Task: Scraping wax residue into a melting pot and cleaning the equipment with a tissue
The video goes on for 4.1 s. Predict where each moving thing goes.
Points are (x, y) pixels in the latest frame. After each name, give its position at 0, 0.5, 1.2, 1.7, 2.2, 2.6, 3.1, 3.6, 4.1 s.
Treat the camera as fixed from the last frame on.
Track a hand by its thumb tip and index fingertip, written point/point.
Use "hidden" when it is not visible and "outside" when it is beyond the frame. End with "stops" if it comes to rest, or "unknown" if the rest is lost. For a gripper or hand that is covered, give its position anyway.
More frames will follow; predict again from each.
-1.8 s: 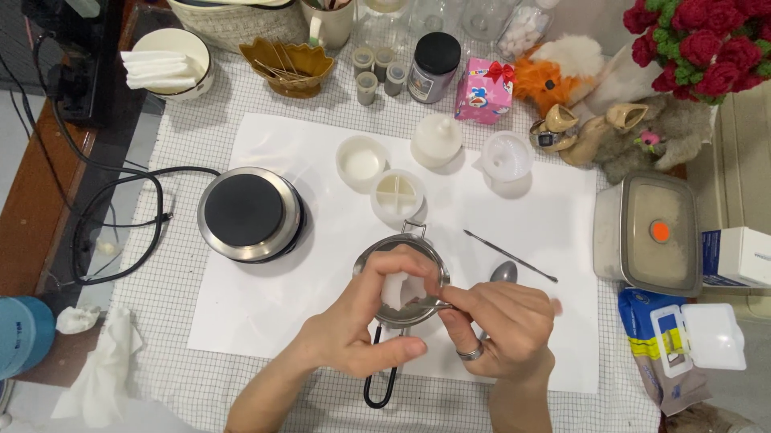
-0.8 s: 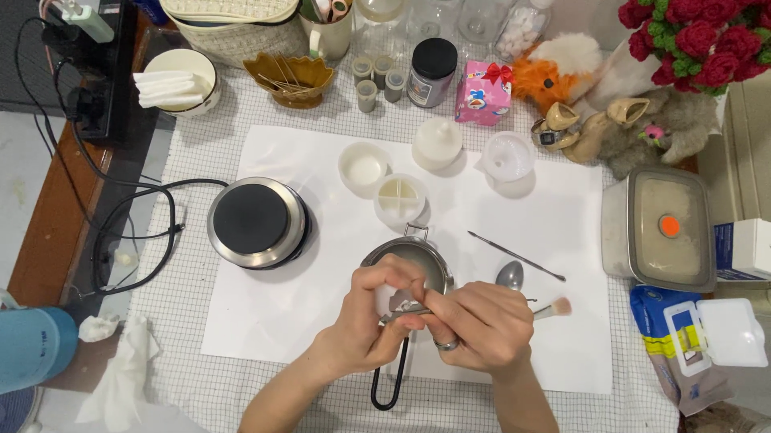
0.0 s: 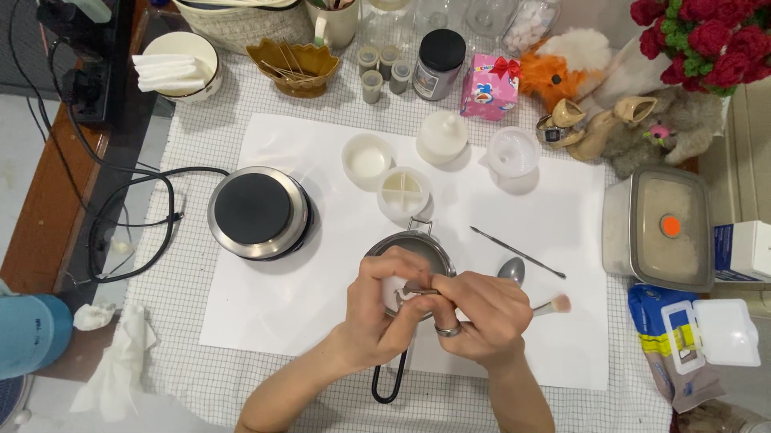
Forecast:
translucent white wax piece: (396, 292) (406, 296) (404, 309) (400, 311) (404, 290) (405, 307) (403, 293) (412, 302) (398, 302)
thin metal scraping spatula: (429, 291) (439, 316) (433, 315) (433, 307) (437, 305) (439, 306) (438, 303) (437, 311) (431, 299)
left hand: (426, 298)/(409, 277) (436, 331)/(427, 279) (428, 326)/(426, 298) (421, 312)/(418, 297) (436, 314)/(419, 283) (430, 312)/(423, 295) (435, 313)/(420, 285) (432, 320)/(429, 293) (422, 303)/(419, 288)
right hand: (436, 293)/(438, 290) (443, 320)/(435, 304) (433, 320)/(438, 308) (428, 316)/(434, 302) (439, 305)/(441, 304) (439, 306)/(440, 303) (437, 305)/(437, 303) (436, 314)/(450, 318) (445, 290)/(438, 300)

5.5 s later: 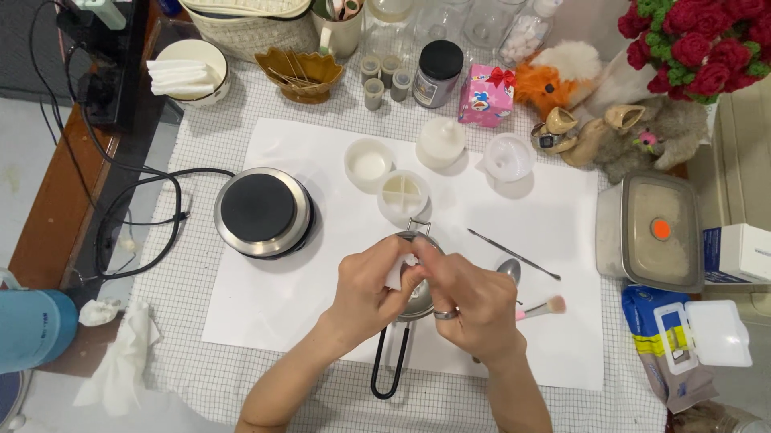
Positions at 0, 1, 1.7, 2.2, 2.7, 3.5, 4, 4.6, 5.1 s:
translucent white wax piece: (399, 272) (383, 291) (396, 248) (403, 259) (396, 257) (381, 241) (390, 265) (386, 282) (368, 271)
thin metal scraping spatula: hidden hidden (455, 273) (447, 285) (432, 288) (422, 278) (423, 292) (422, 290) (407, 269)
left hand: (416, 261)/(401, 271) (417, 275)/(406, 275) (401, 268)/(412, 229) (407, 280)/(418, 238) (390, 251)/(417, 245) (360, 228)/(400, 228) (427, 300)/(412, 263) (422, 300)/(406, 273) (399, 271)/(384, 259)
right hand: (448, 289)/(424, 248) (464, 289)/(434, 270) (463, 275)/(458, 253) (450, 280)/(450, 278) (429, 289)/(439, 291) (430, 281)/(429, 276) (433, 292)/(429, 293) (431, 291)/(426, 295) (414, 272)/(411, 279)

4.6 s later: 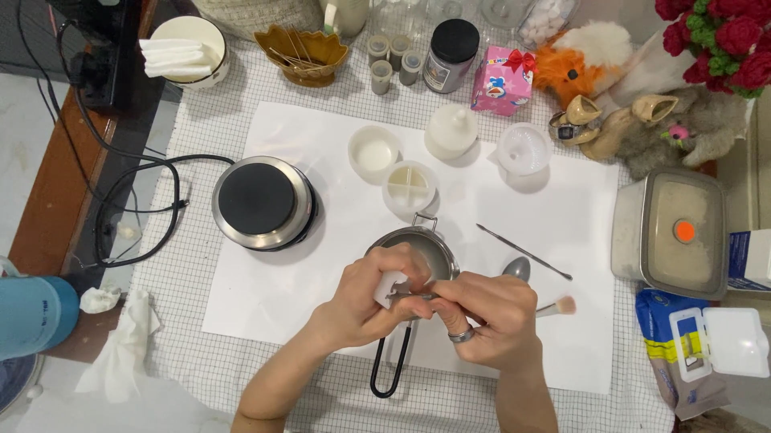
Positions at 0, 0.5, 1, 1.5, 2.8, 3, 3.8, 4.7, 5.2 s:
translucent white wax piece: (389, 287) (371, 276) (386, 278) (389, 300) (394, 304) (392, 309) (390, 310) (383, 302) (383, 322)
thin metal scraping spatula: (428, 296) (413, 272) (426, 297) (427, 305) (421, 320) (420, 320) (421, 311) (423, 311) (419, 329)
left hand: (428, 309)/(411, 279) (404, 277)/(388, 262) (424, 308)/(407, 271) (421, 321)/(412, 291) (421, 350)/(416, 299) (423, 350)/(415, 307) (429, 337)/(413, 304) (424, 329)/(406, 290) (421, 354)/(409, 313)
right hand: (437, 298)/(432, 301) (420, 276)/(416, 283) (430, 297)/(431, 305) (429, 307)/(420, 298) (426, 321)/(421, 317) (427, 322)/(424, 320) (430, 311)/(431, 313) (430, 308)/(423, 305) (432, 326)/(420, 317)

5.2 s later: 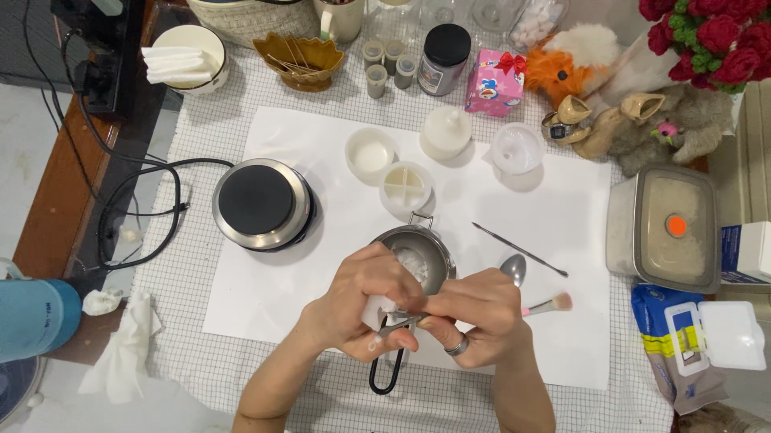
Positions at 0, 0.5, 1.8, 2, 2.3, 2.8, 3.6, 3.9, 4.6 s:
translucent white wax piece: (377, 312) (384, 304) (381, 257) (380, 256) (385, 258) (393, 258) (399, 263) (398, 266) (370, 247)
thin metal scraping spatula: (413, 320) (415, 311) (426, 267) (429, 260) (433, 265) (424, 276) (413, 255) (417, 254) hidden
left hand: (413, 341)/(402, 303) (416, 329)/(405, 297) (421, 259)/(393, 249) (416, 258)/(387, 250) (423, 260)/(404, 257) (425, 280)/(416, 240) (420, 262)/(413, 248) (425, 260)/(413, 252) (401, 246)/(396, 242)
right hand: (426, 317)/(414, 309) (424, 310)/(418, 304) (425, 257)/(429, 254) (431, 253)/(434, 253) (430, 260)/(434, 259) (423, 276)/(425, 245) (430, 266)/(417, 248) (428, 265)/(420, 247) (496, 316)/(435, 267)

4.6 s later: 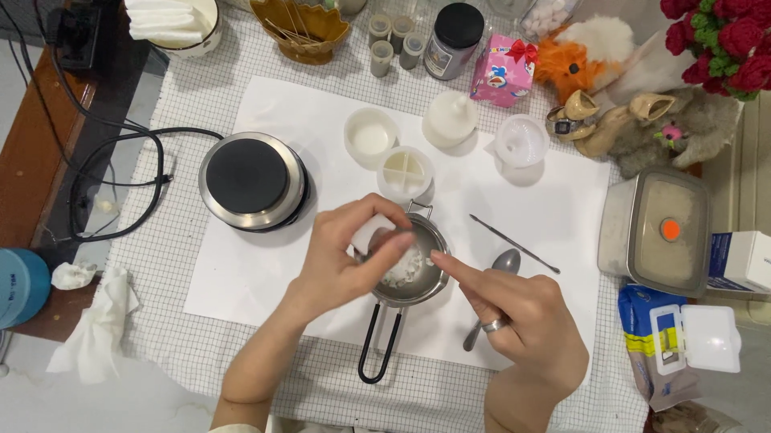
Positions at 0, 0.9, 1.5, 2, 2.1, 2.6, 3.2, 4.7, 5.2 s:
translucent white wax piece: (375, 233) (400, 244) (407, 259) (404, 236) (396, 231) (401, 244) (402, 265) (402, 271) (393, 277)
thin metal scraping spatula: hidden (449, 263) (470, 266) (455, 276) (445, 272) (462, 269) (449, 280) stops
left hand: (408, 234)/(402, 230) (411, 261)/(417, 239) (436, 277)/(433, 265) (393, 211)/(415, 223) (380, 205)/(406, 203) (451, 290)/(411, 234) (449, 289)/(437, 243) (453, 294)/(441, 257) (449, 286)/(446, 266)
right hand: (500, 311)/(441, 258) (463, 271)/(452, 263) (483, 275)/(470, 266) (457, 280)/(452, 273) (450, 277)/(446, 271) (461, 265)/(456, 267) (453, 278)/(445, 273) stops

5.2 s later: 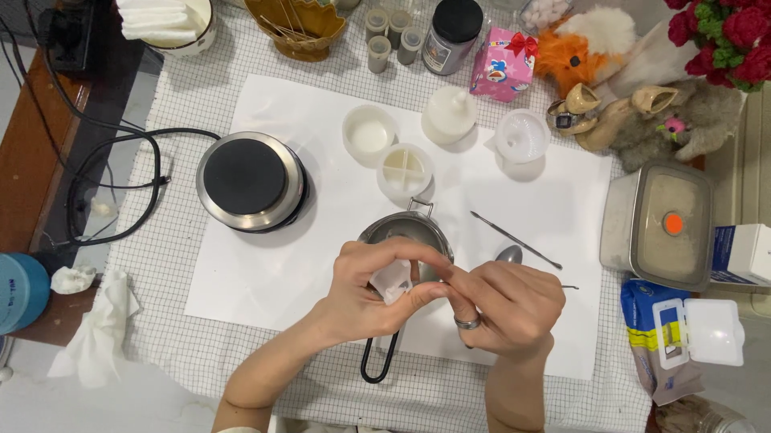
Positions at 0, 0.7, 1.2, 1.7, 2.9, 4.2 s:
translucent white wax piece: (392, 279) (386, 285) (391, 285) (395, 286) (404, 254) hidden
thin metal scraping spatula: (443, 283) (430, 271) (435, 269) (436, 269) (446, 231) hidden
left hand: (449, 287)/(445, 267) (439, 276)/(440, 265) (440, 276)/(445, 262) (439, 271)/(445, 258) (432, 266)/(419, 247) (382, 274)/(384, 265)
right hand: (455, 279)/(449, 276) (459, 267)/(446, 272) (455, 264)/(447, 270) (433, 260)/(436, 277) (458, 244)/(436, 227) (447, 279)/(435, 265)

